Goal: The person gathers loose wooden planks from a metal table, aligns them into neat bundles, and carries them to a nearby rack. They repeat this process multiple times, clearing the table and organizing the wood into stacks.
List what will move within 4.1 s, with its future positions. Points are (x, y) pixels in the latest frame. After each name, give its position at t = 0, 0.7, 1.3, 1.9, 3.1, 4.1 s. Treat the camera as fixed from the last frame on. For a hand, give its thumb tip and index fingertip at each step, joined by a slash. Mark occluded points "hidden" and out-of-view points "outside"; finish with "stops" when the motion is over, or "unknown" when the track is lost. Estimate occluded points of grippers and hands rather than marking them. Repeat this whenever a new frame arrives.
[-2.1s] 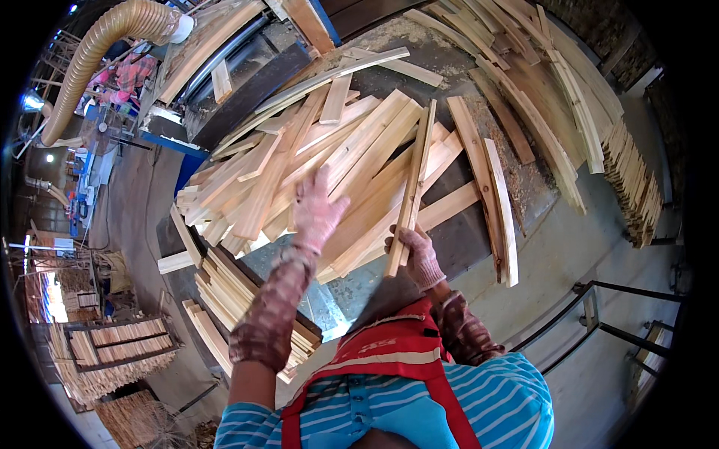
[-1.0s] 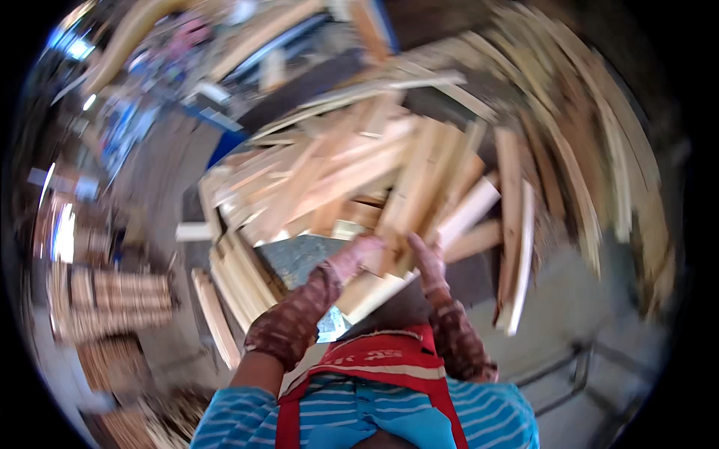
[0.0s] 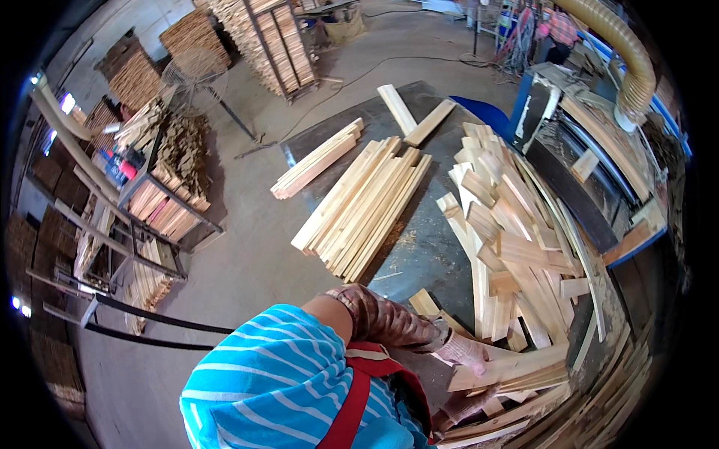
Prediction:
large bundle of wooden planks: (364, 209) (364, 209) (390, 224) (388, 204) stops
small bunch of wooden planks: (511, 373) (485, 201) hidden hidden hidden hidden
wide pale wooden plank: (506, 368) (346, 182) (353, 207) stops
short knotty wooden plank: hidden hidden hidden (361, 153) (346, 155) (376, 93)
short pale wooden plank: hidden hidden hidden (381, 166) (351, 164) hidden
left hand: (478, 378)/(480, 376) (321, 196)/(321, 194) (306, 190)/(302, 167) (308, 182)/(303, 161) (338, 170)/(337, 158) (383, 106)/(387, 107)
right hand: (476, 380)/(501, 383) (403, 289)/(427, 281) (384, 287)/(403, 289) (336, 208)/(342, 205) (326, 190)/(328, 190) (340, 215)/(352, 218)

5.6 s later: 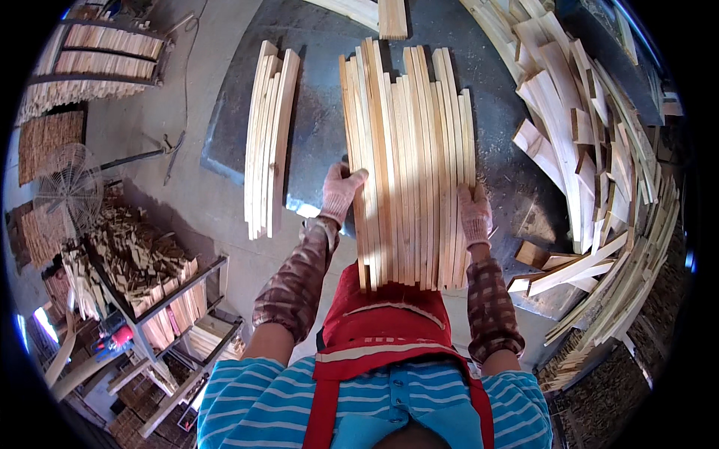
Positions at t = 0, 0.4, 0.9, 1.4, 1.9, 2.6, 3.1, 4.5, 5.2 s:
large bundle of wooden planks: (409, 171) (405, 170) (405, 168) (414, 170) (412, 166) (424, 195) (460, 133) (191, 344) (275, 410)
wide pale wooden plank: (353, 168) (344, 170) (343, 173) (341, 182) (364, 170) hidden hidden hidden hidden
left hand: (366, 172)/(354, 169) (365, 176)/(354, 166) (348, 173)/(345, 170) (332, 168)/(337, 166) (360, 173)/(355, 164) (395, 214)/(368, 193) (426, 291)/(359, 229) (236, 393)/(233, 390) (270, 425)/(278, 425)
right hand: (462, 187)/(469, 187) (463, 184)/(468, 180) (473, 172)/(475, 163) (466, 174)/(475, 157) (442, 174)/(462, 155) (477, 199)/(471, 184) (540, 224)/(540, 167) (208, 345)/(199, 332) (243, 399)/(244, 393)

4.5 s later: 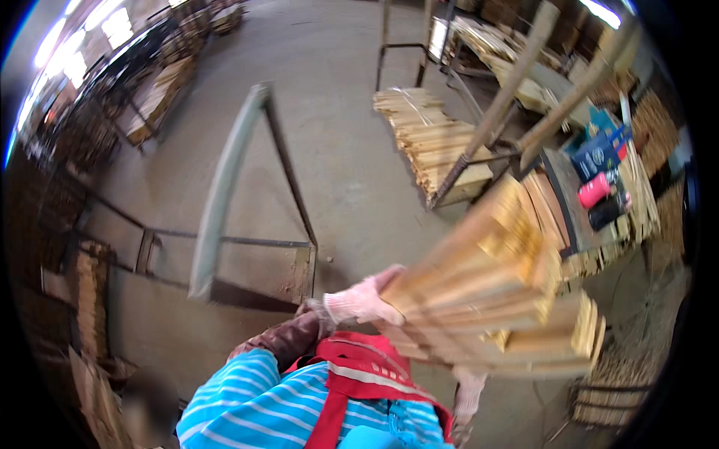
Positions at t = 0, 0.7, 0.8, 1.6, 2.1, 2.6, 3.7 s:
large bundle of wooden planks: (489, 294) (357, 125) (352, 109) (414, 76) (421, 120) (399, 123) (399, 123)
left hand: (397, 321)/(410, 277) (334, 148)/(324, 140) (330, 125)/(323, 120) (390, 68)/(390, 72) (409, 116)/(408, 118) (404, 119)/(399, 113) (382, 116)/(382, 117)
right hand: (452, 355)/(472, 340) (395, 170)/(397, 160) (388, 149)/(390, 143) (407, 96)/(411, 111) (419, 122)/(418, 134) (382, 125)/(379, 135) (383, 126)/(379, 131)

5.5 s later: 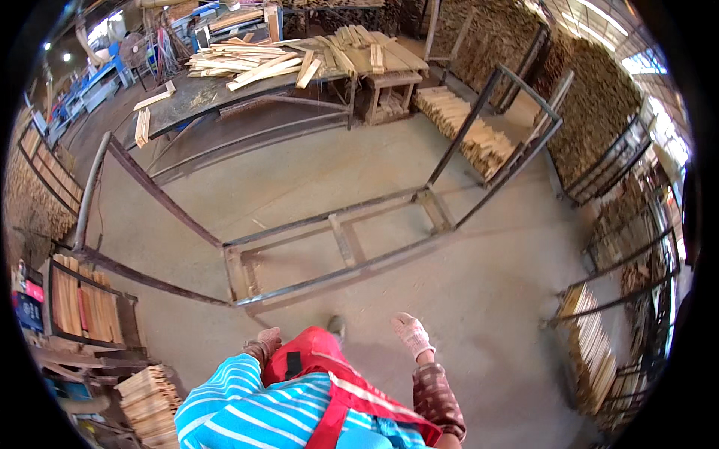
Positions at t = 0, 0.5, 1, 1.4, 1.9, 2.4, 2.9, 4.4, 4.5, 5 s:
empty metal frame cart: (340, 241) (340, 241) (335, 240) (337, 244) (364, 274) (387, 283) (390, 284) (330, 254) stops
left hand: (284, 337)/(283, 335) (324, 274)/(326, 277) (382, 357)/(385, 357) (419, 372)/(418, 370) (467, 382)/(466, 379) (488, 412)/(485, 408) outside unknown
right hand: (396, 321)/(396, 319) (478, 219)/(477, 210) (513, 168)/(511, 158) (515, 184)/(513, 177) (540, 257)/(541, 255) (556, 265)/(557, 265) (546, 295)/(546, 291) (225, 402)/(221, 390) (138, 397)/(124, 377) unknown

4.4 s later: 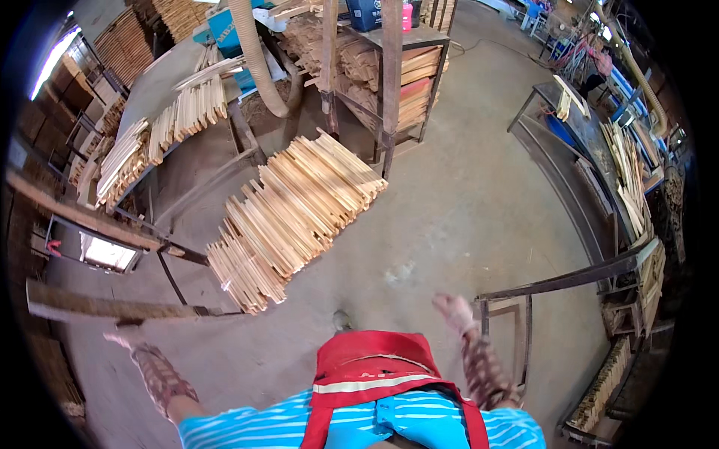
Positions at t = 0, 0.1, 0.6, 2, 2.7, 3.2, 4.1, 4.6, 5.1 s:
bunch of long wooden planks: hidden hidden hidden (642, 259) (642, 259) (642, 259) (647, 258) (640, 272) (639, 279)
left hand: (107, 320)/(110, 313) (115, 320)/(113, 319) (117, 340)/(124, 334) (400, 131)/(403, 136) (559, 138)/(558, 142) (594, 195)/(590, 201) (673, 177)/(672, 185) unknown
right hand: (434, 305)/(439, 295) (425, 205)/(437, 185) (383, 27)/(402, 27) (453, 153)/(451, 158) (560, 209)/(557, 211) (604, 224)/(600, 224) (639, 244)/(637, 247) (633, 259)/(638, 270) (634, 267)/(636, 284)

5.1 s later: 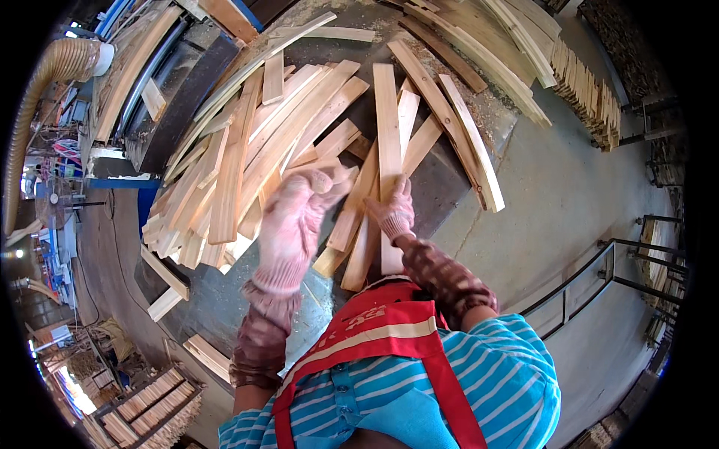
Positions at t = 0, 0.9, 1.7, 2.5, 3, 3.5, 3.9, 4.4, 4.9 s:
bunch of long wooden planks: (389, 163) (375, 163) (304, 146) (241, 220) (217, 225) (201, 234) (220, 330) (256, 317) (248, 315)
long tan wooden plank: (416, 152) (416, 152) (416, 152) (449, 144) (424, 110) (419, 140) (419, 140) hidden hidden
thin wooden strip: hidden hidden hidden hidden hidden (190, 138) (200, 125) (229, 120) (206, 149)
left hand: (312, 188)/(327, 190) (343, 221)/(340, 219) (318, 251)/(306, 234) (260, 252)/(264, 240) (281, 259)/(273, 248) (272, 277)/(273, 263) (280, 335)/(270, 342) (303, 327)/(297, 336) (303, 324)/(291, 331)
right hand: (374, 202)/(405, 176) (356, 189)/(387, 168) (464, 152)/(474, 129) (495, 135)/(491, 109) (456, 188)/(464, 176) (279, 298)/(268, 259) (236, 125)/(224, 96) (290, 107)/(293, 96) (229, 139)/(230, 123)

